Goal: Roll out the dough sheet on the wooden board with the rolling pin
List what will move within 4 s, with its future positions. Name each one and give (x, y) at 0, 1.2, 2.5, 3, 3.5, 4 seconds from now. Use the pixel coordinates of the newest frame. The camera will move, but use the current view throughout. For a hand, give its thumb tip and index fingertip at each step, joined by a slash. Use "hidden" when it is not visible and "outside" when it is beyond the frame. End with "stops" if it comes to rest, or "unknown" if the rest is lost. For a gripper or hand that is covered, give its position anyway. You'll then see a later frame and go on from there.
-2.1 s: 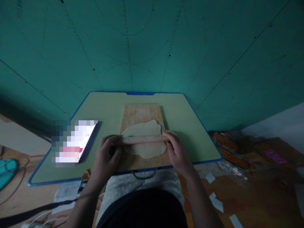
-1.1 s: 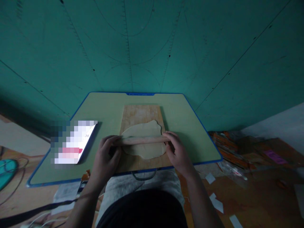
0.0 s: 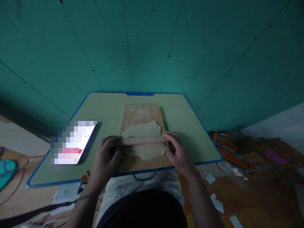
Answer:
wooden rolling pin: (142, 141) (141, 141) (142, 143) (143, 149) (142, 148) (142, 145)
left hand: (119, 147)/(121, 139) (119, 146)/(121, 139) (126, 150)/(124, 139) (120, 167)/(121, 149) (123, 162)/(122, 145) (124, 155)/(122, 140)
right hand: (168, 147)/(162, 134) (166, 145)/(161, 135) (171, 149)/(161, 137) (176, 158)/(165, 143) (168, 152)/(163, 140) (169, 145)/(162, 136)

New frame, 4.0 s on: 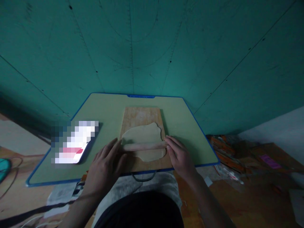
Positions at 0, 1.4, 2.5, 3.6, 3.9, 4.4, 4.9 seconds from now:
wooden rolling pin: (142, 146) (142, 154) (141, 152) (141, 148) (141, 147) (141, 145) (141, 140)
left hand: (124, 156)/(122, 141) (121, 166)/(121, 149) (124, 162)/(121, 144) (128, 151)/(124, 135) (139, 153)/(132, 136) (153, 153)/(145, 134) (158, 144)/(149, 127)
right hand: (169, 147)/(162, 138) (169, 152)/(163, 141) (167, 151)/(163, 141) (162, 147)/(164, 131) (154, 150)/(161, 130) (148, 141)/(147, 131) (147, 136)/(145, 127)

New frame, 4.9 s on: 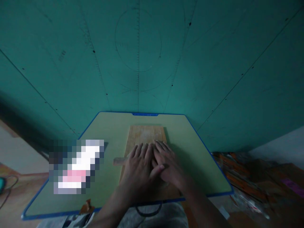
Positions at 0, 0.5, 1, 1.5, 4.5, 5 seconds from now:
wooden rolling pin: (145, 161) (146, 156) (142, 162) (143, 162) (144, 153) (141, 152)
left hand: (164, 168)/(153, 147) (153, 148)/(149, 140) (127, 127)/(128, 130) (127, 128)/(126, 133) (129, 128)/(132, 132) (126, 126)/(123, 133)
right hand: (151, 157)/(149, 147) (150, 151)/(149, 143) (141, 156)/(141, 145) (137, 163)/(137, 149) (127, 159)/(131, 145) (138, 154)/(139, 143)

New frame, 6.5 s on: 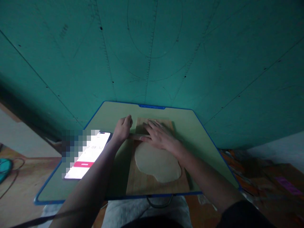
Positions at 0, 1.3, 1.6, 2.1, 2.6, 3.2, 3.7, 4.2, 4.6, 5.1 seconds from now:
wooden rolling pin: (153, 139) (153, 148) (153, 144) (152, 147) (152, 138) (152, 137) (153, 138) (169, 149) (167, 138) (166, 138)
left hand: (131, 115)/(129, 126) (151, 136)/(148, 134) (171, 161)/(166, 143) (171, 163)/(166, 144) (170, 145)/(163, 133) (171, 143)/(163, 130) (178, 142)/(172, 135) (187, 164)/(182, 146) (187, 142)/(175, 133) (177, 140)/(171, 135)
right hand: (138, 140)/(142, 127) (167, 143)/(164, 132) (166, 127)/(162, 123) (174, 120)/(171, 118) (171, 121)/(169, 120) (179, 121)/(174, 117) (180, 117)/(177, 117) (182, 116)/(179, 117) (192, 116)/(188, 116) (190, 116)/(188, 116)

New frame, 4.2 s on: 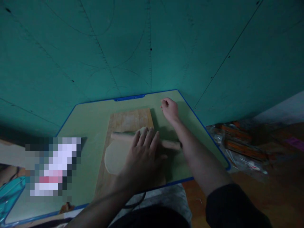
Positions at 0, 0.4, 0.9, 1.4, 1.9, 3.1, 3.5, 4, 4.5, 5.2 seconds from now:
wooden rolling pin: (146, 141) (146, 129) (144, 129) (143, 140) (144, 131) (135, 146) (126, 145) (130, 148) (130, 151) (152, 147)
left hand: (166, 153)/(160, 134) (167, 129)/(155, 121) (155, 129)/(150, 125) (157, 152)/(149, 133) (159, 135)/(148, 120) (127, 155)/(133, 145) (113, 153)/(117, 143) (112, 157)/(116, 145) (112, 161)/(120, 150) (107, 119)/(113, 121)
right hand: (162, 100)/(159, 103) (174, 98)/(171, 98) (171, 98)/(170, 98) (173, 91)/(169, 102) (179, 93)/(173, 102) (171, 96)/(166, 104) (143, 124)/(146, 109) (144, 125)/(147, 109) (150, 128)/(147, 114) (138, 159)/(137, 138)

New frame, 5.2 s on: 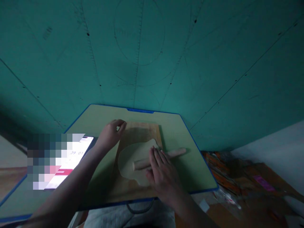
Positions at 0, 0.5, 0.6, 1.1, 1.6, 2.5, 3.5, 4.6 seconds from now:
wooden rolling pin: (160, 159) (156, 143) (158, 147) (159, 141) (157, 157) (160, 146) (156, 149) (154, 144)
right hand: (145, 169)/(147, 148) (139, 137)/(141, 127) (140, 146)/(142, 134) (142, 135)/(145, 125) (151, 165)/(146, 153) (149, 129)/(148, 127) (137, 147)/(139, 135) (137, 136)/(140, 128)

